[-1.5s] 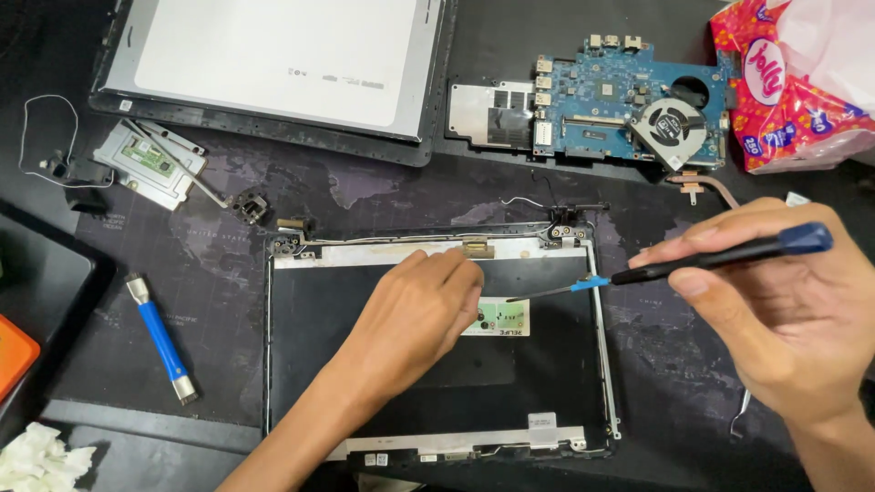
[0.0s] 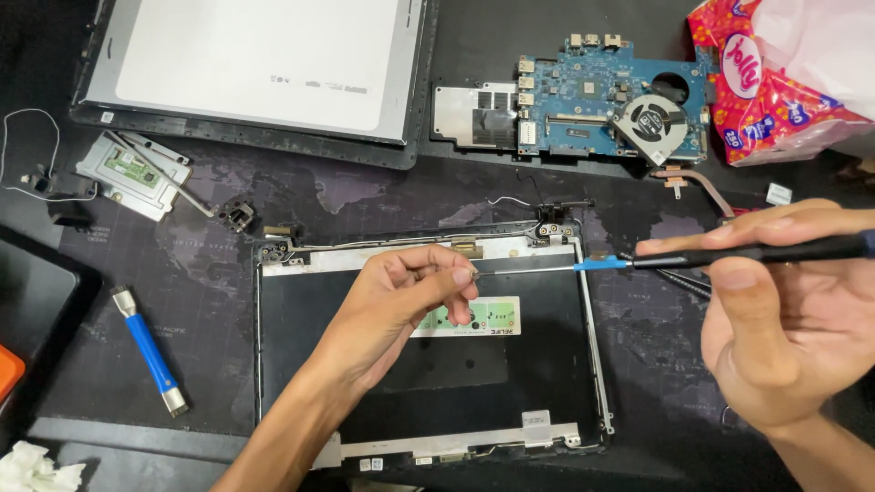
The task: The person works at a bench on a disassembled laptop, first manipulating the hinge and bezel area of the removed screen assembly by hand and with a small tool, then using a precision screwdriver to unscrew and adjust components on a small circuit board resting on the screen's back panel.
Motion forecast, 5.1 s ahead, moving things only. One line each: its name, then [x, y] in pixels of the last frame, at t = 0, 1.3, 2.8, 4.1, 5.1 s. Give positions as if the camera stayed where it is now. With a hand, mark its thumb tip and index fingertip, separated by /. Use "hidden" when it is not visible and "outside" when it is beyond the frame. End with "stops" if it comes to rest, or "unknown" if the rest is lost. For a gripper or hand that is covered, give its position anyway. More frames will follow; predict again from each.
black and blue precision screwdriver: [690, 258] [665, 195] [647, 212] [701, 300] [713, 297]
left hand: [465, 273]/[471, 278] [581, 351]/[595, 281] [529, 392]/[563, 332] [465, 281]/[475, 288] [479, 283]/[495, 267]
right hand: [740, 254]/[771, 243] [654, 212]/[748, 169] [670, 197]/[745, 173] [766, 293]/[739, 299] [741, 291]/outside

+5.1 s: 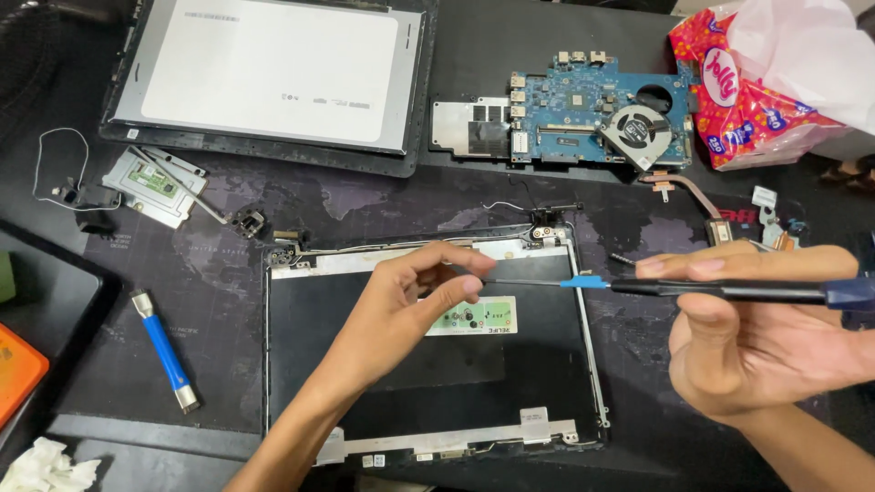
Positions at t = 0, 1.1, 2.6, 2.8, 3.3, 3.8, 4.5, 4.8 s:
black and blue precision screwdriver: [684, 288] [677, 274] [771, 397] [778, 395] [796, 398] [748, 411] [714, 408] [711, 407]
black laptop screen back cover: [432, 347] [432, 347] [418, 303] [414, 308] stops
left hand: [473, 282]/[488, 269] [472, 288]/[485, 268] [548, 370]/[599, 330] [546, 369]/[596, 333] [552, 371]/[592, 323] [554, 360]/[587, 319] stops
right hand: [708, 282]/[866, 298] [707, 276]/[852, 282] [782, 397]/[785, 373] [794, 385]/[833, 370] [805, 392]/outside [742, 410]/[744, 383] [711, 408]/[709, 385] [714, 423]/[769, 409]

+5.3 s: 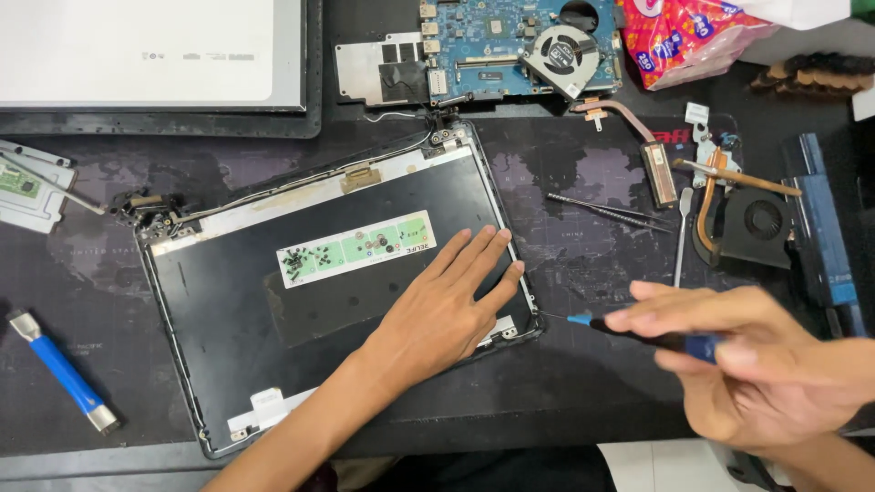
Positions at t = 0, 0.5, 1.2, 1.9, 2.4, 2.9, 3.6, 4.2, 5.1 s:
black and blue precision screwdriver: [643, 336] [638, 349] [619, 337] [282, 210] [314, 212] [332, 214] [359, 220] [315, 274] [296, 312]
laptop hinge with long metal bracket: [68, 194] [68, 194] [68, 194] [68, 194] [68, 194] [68, 194] [41, 201] [218, 193] [174, 247]
left hand: [492, 316]/[517, 265] [493, 313]/[510, 258] [492, 318]/[497, 263] [300, 320]/[223, 234] [284, 330]/[194, 246] [101, 272]/[96, 251] [33, 275]/outside [167, 356]/[143, 330] [167, 351]/[155, 345]
right hand: [658, 350]/[694, 312] [655, 372]/[682, 339] [631, 349]/[678, 323] [300, 239]/[247, 181] [268, 197]/[233, 158] [276, 183]/[265, 164] [308, 192]/[289, 175] [269, 342]/[243, 287] [273, 294]/[243, 274]

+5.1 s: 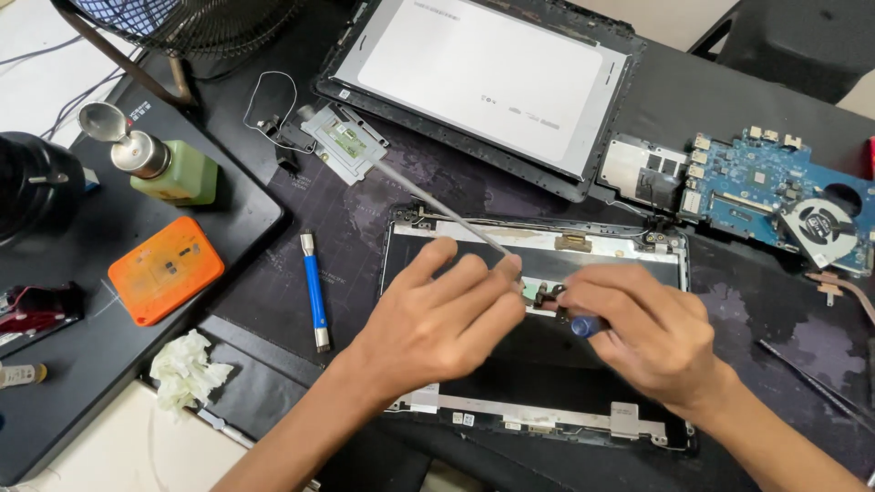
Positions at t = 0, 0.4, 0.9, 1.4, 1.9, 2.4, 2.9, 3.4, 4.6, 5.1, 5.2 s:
black and blue precision screwdriver: [591, 327] [628, 266] [508, 157] [423, 162] [417, 165] [419, 161] [420, 158] [422, 159] [415, 161] [543, 165] [586, 175]
laptop hinge with long metal bracket: [462, 224] [406, 277] [447, 296] [391, 289] [385, 295] [383, 298] [383, 296] [382, 299] [381, 295] [386, 286] [386, 286]
left hand: [502, 303]/[503, 296] [516, 306]/[508, 287] [361, 278]/[363, 244] [355, 268]/[359, 245] [368, 296]/[373, 246] [375, 309]/[370, 245] [372, 314]/[368, 245] [372, 310]/[369, 242] [371, 321]/[369, 237] [379, 316]/[385, 247] [398, 314]/[401, 253]
right hand: [568, 302]/[574, 279] [557, 269]/[566, 256] [469, 172]/[474, 160] [404, 178]/[410, 169] [399, 179]/[406, 170] [400, 175]/[403, 170] [400, 176]/[408, 173] [401, 178]/[405, 167] [405, 183]/[413, 171] [513, 169]/[521, 164] [563, 180]/[558, 167]

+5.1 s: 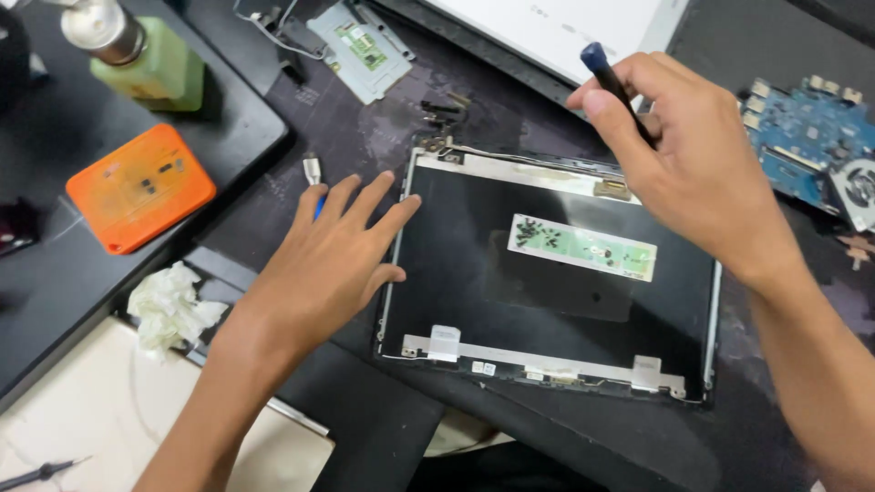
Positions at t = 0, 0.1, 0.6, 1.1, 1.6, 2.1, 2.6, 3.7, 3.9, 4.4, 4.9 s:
black and blue precision screwdriver: [625, 107] [686, 123] outside outside [855, 289] [840, 283] [814, 274] [463, 342] [453, 343] [405, 383] [403, 407]
left hand: [401, 277]/[411, 197] [427, 277]/[433, 205] [571, 279]/[591, 260] [603, 254]/[596, 245] [587, 239]/[592, 256] [587, 236]/[585, 259] [561, 234]/[569, 246] [399, 268]/[408, 161] [398, 267]/[407, 161] [400, 273]/[414, 165] [406, 275]/[420, 167]
right hand: [588, 109]/[591, 102] [658, 127]/[646, 109] outside outside outside outside outside [478, 347]/[439, 333] [471, 343]/[429, 334] [418, 395]/[438, 383] [411, 428]/[404, 423]

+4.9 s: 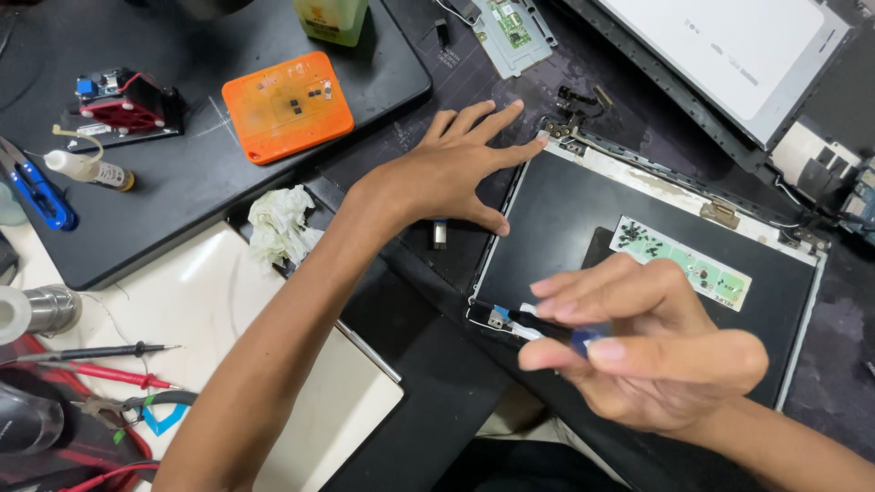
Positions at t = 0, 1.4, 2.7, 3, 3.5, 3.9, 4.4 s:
black and blue precision screwdriver: [550, 328] outside outside outside outside outside [763, 35]
left hand: [498, 242]/[544, 144] [599, 220]/[639, 167] [751, 229]/[755, 223] [769, 211]/[770, 218] [748, 220]/[749, 227] [660, 111]/[661, 98] [560, 136]/[578, 125]
right hand: [538, 355]/[565, 334] [859, 312]/outside outside outside outside outside [763, 61]/outside

